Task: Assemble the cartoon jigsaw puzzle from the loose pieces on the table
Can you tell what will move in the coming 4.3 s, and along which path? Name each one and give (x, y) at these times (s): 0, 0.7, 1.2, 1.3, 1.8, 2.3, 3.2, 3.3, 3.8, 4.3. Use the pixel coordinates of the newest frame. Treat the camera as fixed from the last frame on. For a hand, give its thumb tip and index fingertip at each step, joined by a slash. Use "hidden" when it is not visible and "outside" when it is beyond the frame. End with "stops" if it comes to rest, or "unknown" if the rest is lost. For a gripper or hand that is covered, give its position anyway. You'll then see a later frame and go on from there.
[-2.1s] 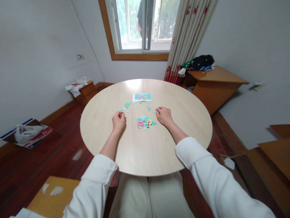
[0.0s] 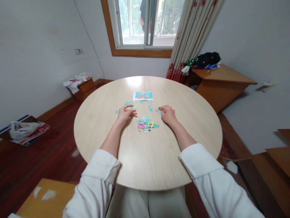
left hand: (133, 111)/(133, 106) (123, 104)/(123, 105) (125, 105)/(125, 105) (126, 107)/(126, 105) (133, 110)/(131, 106) (135, 109)/(132, 106) stops

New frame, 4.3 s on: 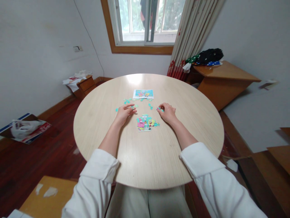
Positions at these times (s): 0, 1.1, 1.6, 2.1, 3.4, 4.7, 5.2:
left hand: (134, 109)/(134, 105) (135, 109)/(133, 105) (135, 109)/(134, 105) (133, 109)/(133, 105) (132, 111)/(133, 111) (128, 109)/(132, 106) (135, 109)/(136, 109)

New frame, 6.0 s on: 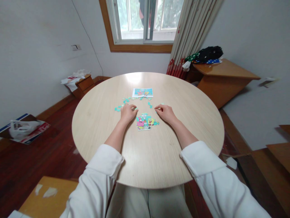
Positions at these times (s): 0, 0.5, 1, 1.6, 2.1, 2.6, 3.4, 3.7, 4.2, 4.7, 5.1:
light green puzzle piece: (136, 110) (136, 110) (135, 110) (136, 110) (139, 112) (141, 113) stops
left hand: (137, 110)/(136, 108) (136, 110)/(135, 108) (134, 111)/(136, 109) (135, 111)/(136, 111) (137, 111)/(137, 111) (140, 113)/(140, 113) (138, 113)/(138, 116) stops
right hand: (157, 110)/(154, 110) (157, 110)/(154, 110) (156, 110)/(154, 110) (158, 106)/(155, 106) (159, 109)/(154, 108) (143, 111)/(139, 110) (143, 111)/(139, 110) (143, 112)/(142, 113) stops

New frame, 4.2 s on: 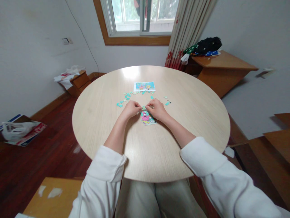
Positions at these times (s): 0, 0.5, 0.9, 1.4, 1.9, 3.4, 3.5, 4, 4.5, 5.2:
left hand: (141, 109)/(141, 112) (141, 108)/(141, 111) (142, 109)/(141, 111) (141, 110)/(141, 111) (141, 110)/(141, 112) (140, 110)/(140, 111) (139, 107)/(139, 108) (131, 104)/(134, 98) (134, 102)/(134, 97) (135, 104)/(137, 98)
right hand: (146, 107)/(145, 108) (147, 105)/(146, 107) (146, 107)/(145, 108) (146, 107)/(145, 109) (146, 107)/(145, 109) (147, 106)/(148, 108) (151, 102)/(151, 104) (151, 108)/(144, 108) (159, 103)/(152, 103) (160, 103)/(153, 102)

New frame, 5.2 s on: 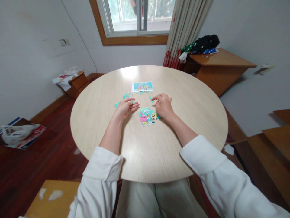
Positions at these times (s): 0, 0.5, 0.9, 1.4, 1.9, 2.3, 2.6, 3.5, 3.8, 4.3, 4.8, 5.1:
turquoise puzzle piece: (133, 102) (135, 103) (134, 102) (131, 102) (133, 105) (132, 106) stops
left hand: (133, 104)/(135, 99) (135, 103)/(135, 101) (133, 104)/(135, 101) (131, 103)/(132, 101) (133, 104)/(134, 104) (132, 107)/(132, 106) (131, 107)/(132, 108) (129, 106)/(130, 106) (130, 106)/(128, 106) (129, 105)/(127, 105) stops
right hand: (158, 103)/(151, 102) (158, 103)/(151, 102) (158, 103)/(151, 102) (160, 102)/(154, 100) (172, 98)/(166, 97) (167, 99)/(163, 99) (164, 100)/(160, 100) (160, 101)/(155, 101) (160, 101)/(155, 101) (164, 99)/(159, 99) (171, 98)/(166, 97) (171, 98)/(167, 99)

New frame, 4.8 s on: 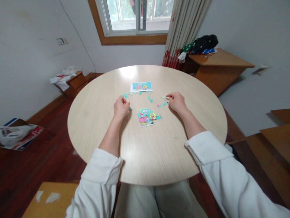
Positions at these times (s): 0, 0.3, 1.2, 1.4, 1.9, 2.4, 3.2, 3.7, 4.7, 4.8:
puzzle piece with black spot: (167, 102) (167, 102) (167, 102) (167, 102) (166, 101) (165, 101) (162, 99) (150, 103) (146, 104) (145, 104)
left hand: (127, 104)/(125, 104) (127, 105)/(125, 105) (126, 107)/(126, 105) (128, 106)/(126, 106) (130, 105)/(126, 106) (130, 103)/(125, 105) (130, 102)/(125, 105) (140, 104)/(140, 107) (145, 107)/(144, 105) (144, 106)/(143, 104)
right hand: (171, 98)/(165, 97) (171, 98)/(166, 99) (167, 103)/(167, 103) (167, 103)/(167, 103) (167, 103)/(166, 102) (168, 103)/(165, 101) (161, 100)/(160, 98) (147, 101)/(149, 102) (145, 102)/(144, 99) (145, 103)/(144, 99)

